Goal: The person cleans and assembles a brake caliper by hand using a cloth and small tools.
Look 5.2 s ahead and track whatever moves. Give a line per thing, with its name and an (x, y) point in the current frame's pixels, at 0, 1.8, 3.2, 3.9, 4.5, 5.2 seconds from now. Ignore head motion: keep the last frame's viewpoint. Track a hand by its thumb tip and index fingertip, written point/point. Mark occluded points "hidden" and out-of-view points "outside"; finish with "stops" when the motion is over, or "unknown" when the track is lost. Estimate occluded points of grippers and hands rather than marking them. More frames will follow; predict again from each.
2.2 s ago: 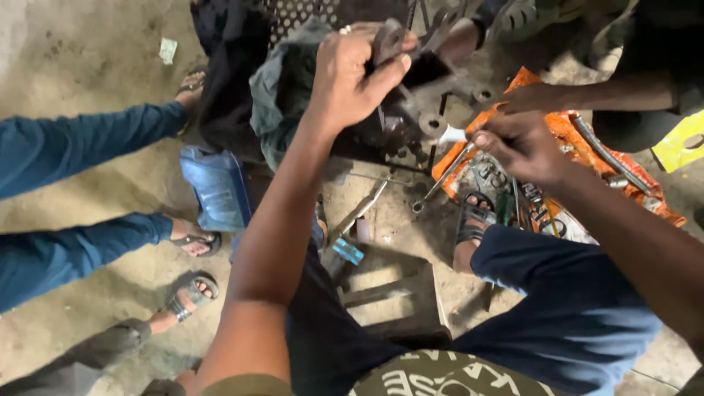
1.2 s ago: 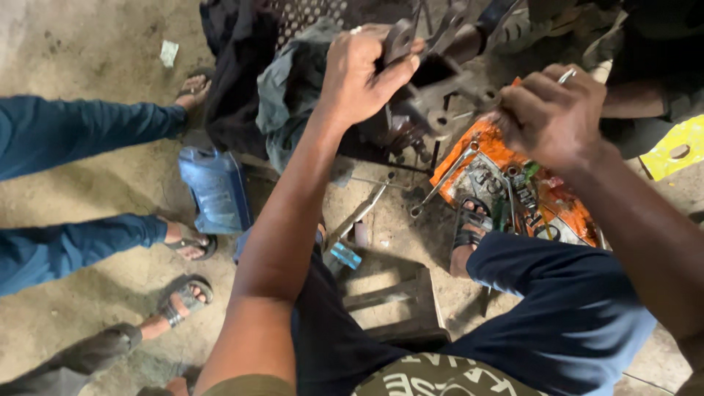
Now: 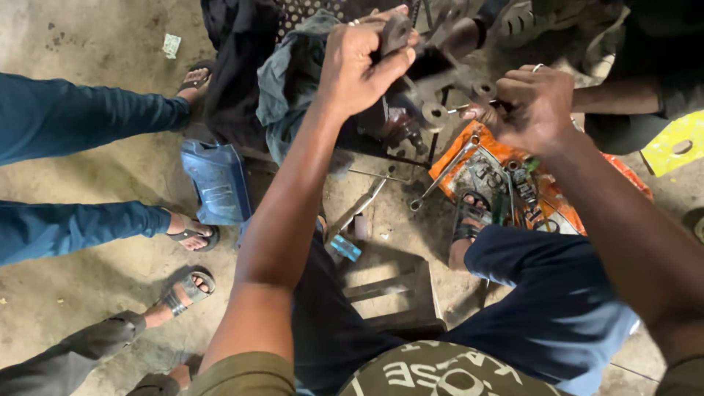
metal brake caliper housing: (424, 72) hidden (476, 69) (476, 69) (470, 79) (463, 80)
black cloth: (236, 66) (236, 66) (377, 70) (409, 157) (468, 129) (532, 135)
grey-blue rag: (288, 88) (351, 59) hidden hidden hidden hidden
left hand: (412, 54)/(410, 44) (269, 12)/outside (350, 152)/(352, 109) (408, 131)/(414, 99) (438, 95)/(433, 43) (466, 122)/(424, 9)
right hand: (473, 111)/(508, 109) (306, 4)/outside (375, 65)/(376, 38) (396, 226)/(402, 176) (437, 165)/(457, 141) (508, 140)/(524, 113)

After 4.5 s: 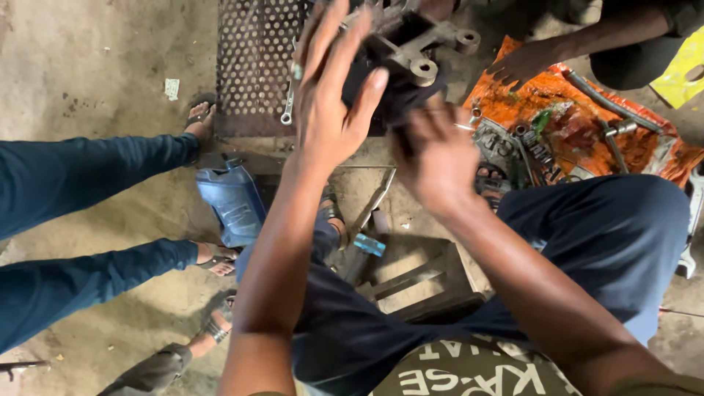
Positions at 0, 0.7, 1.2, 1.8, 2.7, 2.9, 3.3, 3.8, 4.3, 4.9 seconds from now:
metal brake caliper housing: (398, 46) (399, 48) (391, 40) (384, 46) (375, 52) (379, 52) (378, 54) stops
black cloth: (409, 99) (481, 84) (442, 78) (422, 82) (421, 90) (426, 77) (419, 87) (419, 95) (423, 88) (430, 86)
left hand: (378, 71)/(355, 21) (421, 89)/outside (416, 92)/outside (408, 105)/outside (414, 111)/outside (411, 110)/outside (416, 108)/outside (412, 106)/outside (416, 106)/outside (407, 107)/outside
right hand: (407, 141)/(418, 111) (474, 94)/(484, 61) (417, 72)/(419, 44) (422, 87)/(417, 67) (402, 75)/(403, 57) (435, 45)/(438, 42) (409, 77)/(413, 62) (416, 86)/(427, 72) (420, 99)/(406, 76) (439, 62)/(418, 69)

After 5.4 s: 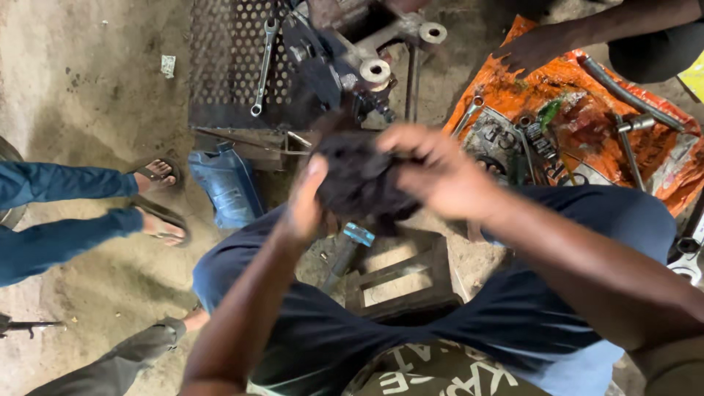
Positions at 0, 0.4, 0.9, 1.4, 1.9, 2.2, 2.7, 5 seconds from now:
metal brake caliper housing: (354, 46) (354, 46) (354, 46) (354, 46) (354, 46) (354, 46) (354, 46) (318, 33)
black cloth: (361, 176) (327, 145) (341, 77) (317, 101) (313, 121) (327, 126) (337, 134) outside
left hand: (325, 165)/(339, 146) (314, 151)/(296, 136) (351, 76)/(281, 45) (312, 107)/(270, 69) (308, 128)/(288, 112) (314, 103)/(292, 114) (330, 134)/(320, 135) outside
right hand: (401, 181)/(384, 158) (382, 143)/(378, 130) (436, 43)/(440, 43) (472, 16)/(467, 18) (452, 8)/(449, 6) (451, 8)/(448, 13) (435, 48)/(439, 46) outside

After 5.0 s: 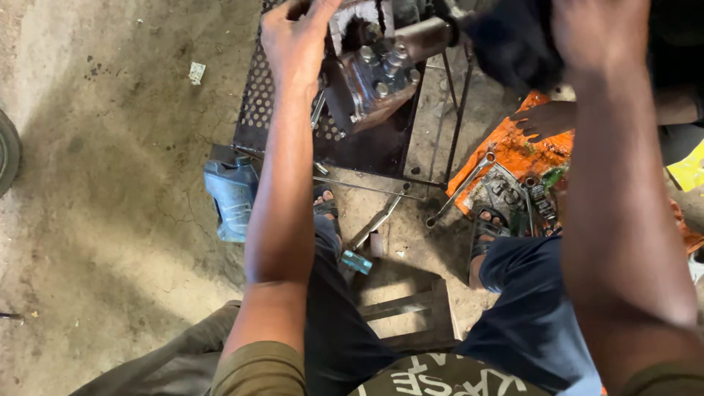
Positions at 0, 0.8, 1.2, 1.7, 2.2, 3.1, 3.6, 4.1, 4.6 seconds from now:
metal brake caliper housing: (374, 66) (361, 52) (360, 42) (363, 49) (336, 54) (314, 64) (327, 46) (323, 45) (335, 46)
black cloth: (512, 44) (406, 105) (404, 102) (388, 103) (374, 88) (358, 35) (332, 78) (345, 45) (371, 61)
left hand: outside/(326, 3) outside/(306, 34) outside/(312, 48) outside/(314, 35) (265, 13)/(294, 30) (265, 31)/(292, 49) (267, 35)/(290, 51) (267, 31)/(297, 54) (278, 28)/(298, 62)
right hand: (492, 3)/outside (416, 56)/(418, 43) (349, 119)/(380, 74) (388, 108)/(380, 97) (373, 105)/(371, 83) (355, 63)/(368, 3) (355, 125)/(327, 85) (374, 94)/(334, 63) (378, 100)/(360, 67)

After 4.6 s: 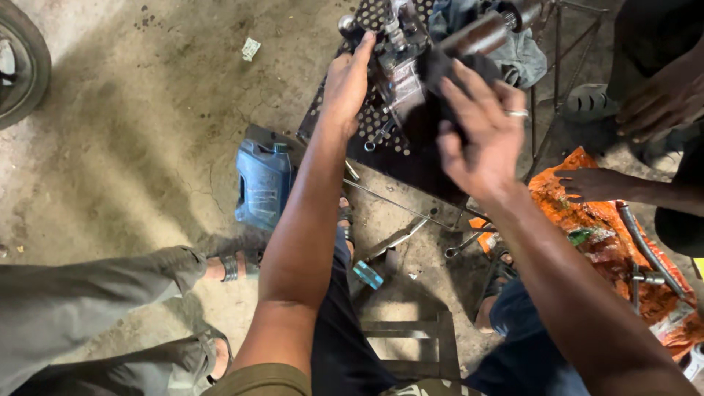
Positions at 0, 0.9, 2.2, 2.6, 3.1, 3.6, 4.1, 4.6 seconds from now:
metal brake caliper housing: (412, 66) (418, 72) (427, 73) (427, 73) (427, 73) (413, 76) (416, 69) (411, 85)
black cloth: (456, 88) (461, 86) (401, 134) (321, 121) (570, 89) (502, 36) (478, 90) (442, 8)
left hand: (367, 35)/(370, 71) (394, 56)/(376, 42) (371, 68)/(411, 41) (319, 74)/(307, 49) (407, 80)/(353, 17) (430, 91)/(346, 36) (431, 86)/(347, 28) (383, 73)/(338, 32)
right hand: (449, 126)/(446, 91) (464, 86)/(442, 28) (412, 70)/(409, 72) (347, 182)/(348, 132) (580, 60)/(592, 25) (479, 73)/(465, 33) (473, 103)/(461, 73) outside

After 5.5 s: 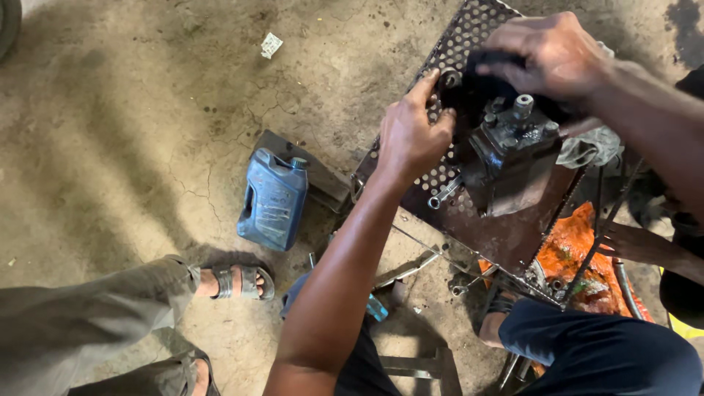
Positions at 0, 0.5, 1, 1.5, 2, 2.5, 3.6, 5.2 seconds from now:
metal brake caliper housing: (512, 143) (510, 152) (509, 204) (509, 204) (509, 204) (509, 204) (509, 204) hidden
black cloth: (484, 82) (457, 86) (687, 189) (486, 316) (453, 321) (474, 303) (580, 242) (523, 162)
left hand: (446, 115)/(431, 70) (420, 122)/(430, 84) (430, 106)/(411, 69) (476, 309)/(480, 283) (398, 316)/(446, 272) (469, 364)/(473, 328) outside outside
right hand: (491, 74)/(486, 52) (469, 94)/(442, 72) (633, 147)/(673, 81) (485, 295)/(507, 252) (442, 310)/(447, 281) (472, 285)/(470, 261) (565, 217)/(589, 204) (595, 128)/(578, 122)

